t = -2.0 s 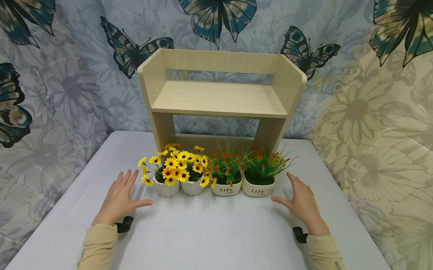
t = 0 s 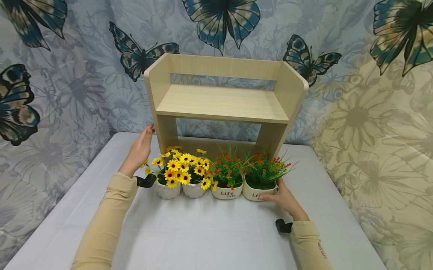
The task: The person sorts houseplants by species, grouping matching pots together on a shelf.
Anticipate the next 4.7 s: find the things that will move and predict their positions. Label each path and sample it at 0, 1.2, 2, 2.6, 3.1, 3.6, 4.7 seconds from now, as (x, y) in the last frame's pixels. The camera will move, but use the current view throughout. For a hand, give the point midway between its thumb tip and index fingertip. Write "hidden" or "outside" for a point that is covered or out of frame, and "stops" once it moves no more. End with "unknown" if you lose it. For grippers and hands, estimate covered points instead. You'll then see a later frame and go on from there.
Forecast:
red-flowered grass plant in oval Life pot: (260, 182) (261, 182) (266, 184) (272, 160) (262, 136) (238, 110) (205, 84)
right hand: (273, 183) (271, 184) (278, 184) (285, 163) (275, 136) (251, 108) (220, 83)

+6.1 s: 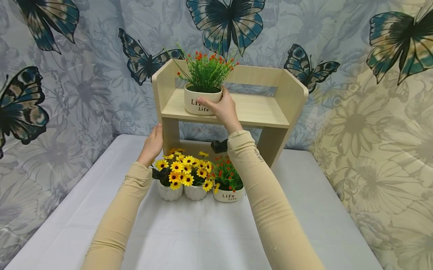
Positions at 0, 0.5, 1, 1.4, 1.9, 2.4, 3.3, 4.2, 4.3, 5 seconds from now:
red-flowered grass plant in oval Life pot: (229, 184) (229, 184) (229, 184) (229, 184) (229, 184) (229, 184) (229, 183) (230, 184) (231, 184) (242, 167)
right hand: (215, 90) (227, 88) (241, 100) (257, 128) (266, 163) (257, 182) (243, 184) (243, 184) (243, 183) (252, 173)

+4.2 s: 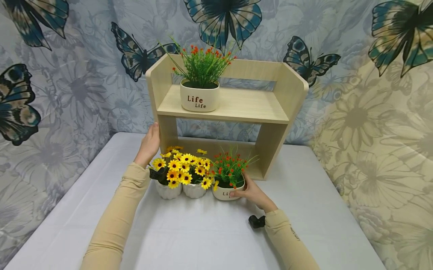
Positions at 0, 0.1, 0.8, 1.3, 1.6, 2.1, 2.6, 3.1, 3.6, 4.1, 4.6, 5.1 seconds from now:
red-flowered grass plant in oval Life pot: (229, 181) (230, 181) (241, 165) (252, 141) (263, 119) (265, 98) (264, 90) (258, 91) stops
right hand: (242, 181) (243, 181) (252, 171) (265, 143) (277, 120) (279, 97) (277, 90) (272, 90) (273, 89) (272, 90) (273, 89) (284, 92)

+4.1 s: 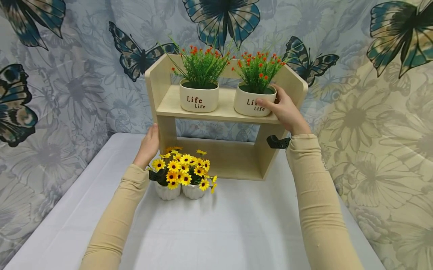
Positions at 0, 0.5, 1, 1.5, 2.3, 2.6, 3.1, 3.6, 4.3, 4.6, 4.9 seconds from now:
right hand: (271, 90) (272, 89) (283, 92) (292, 112) (243, 160) (229, 171) (214, 184) (201, 181) (201, 178) stops

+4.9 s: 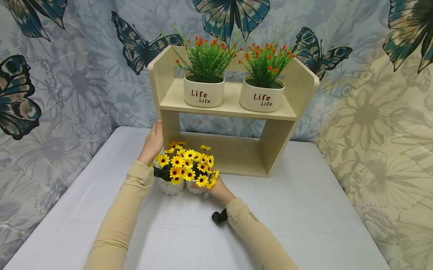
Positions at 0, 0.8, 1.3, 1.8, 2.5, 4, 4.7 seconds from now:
yellow daisies in round white pot: (199, 176) (210, 156) (209, 149) (208, 146) stops
right hand: (207, 174) (211, 157) (211, 151) (210, 146) (209, 148) (219, 168) (203, 182)

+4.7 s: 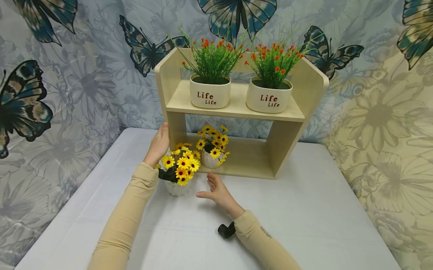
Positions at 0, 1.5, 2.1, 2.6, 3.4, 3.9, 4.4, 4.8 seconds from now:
yellow daisies in round white pot: (178, 175) (179, 174) (178, 174) (178, 173) (184, 176) (193, 179) (217, 173) (233, 164)
right hand: (209, 183) (184, 180) (179, 179) (179, 179) (187, 184) (196, 189) (219, 180) (233, 171)

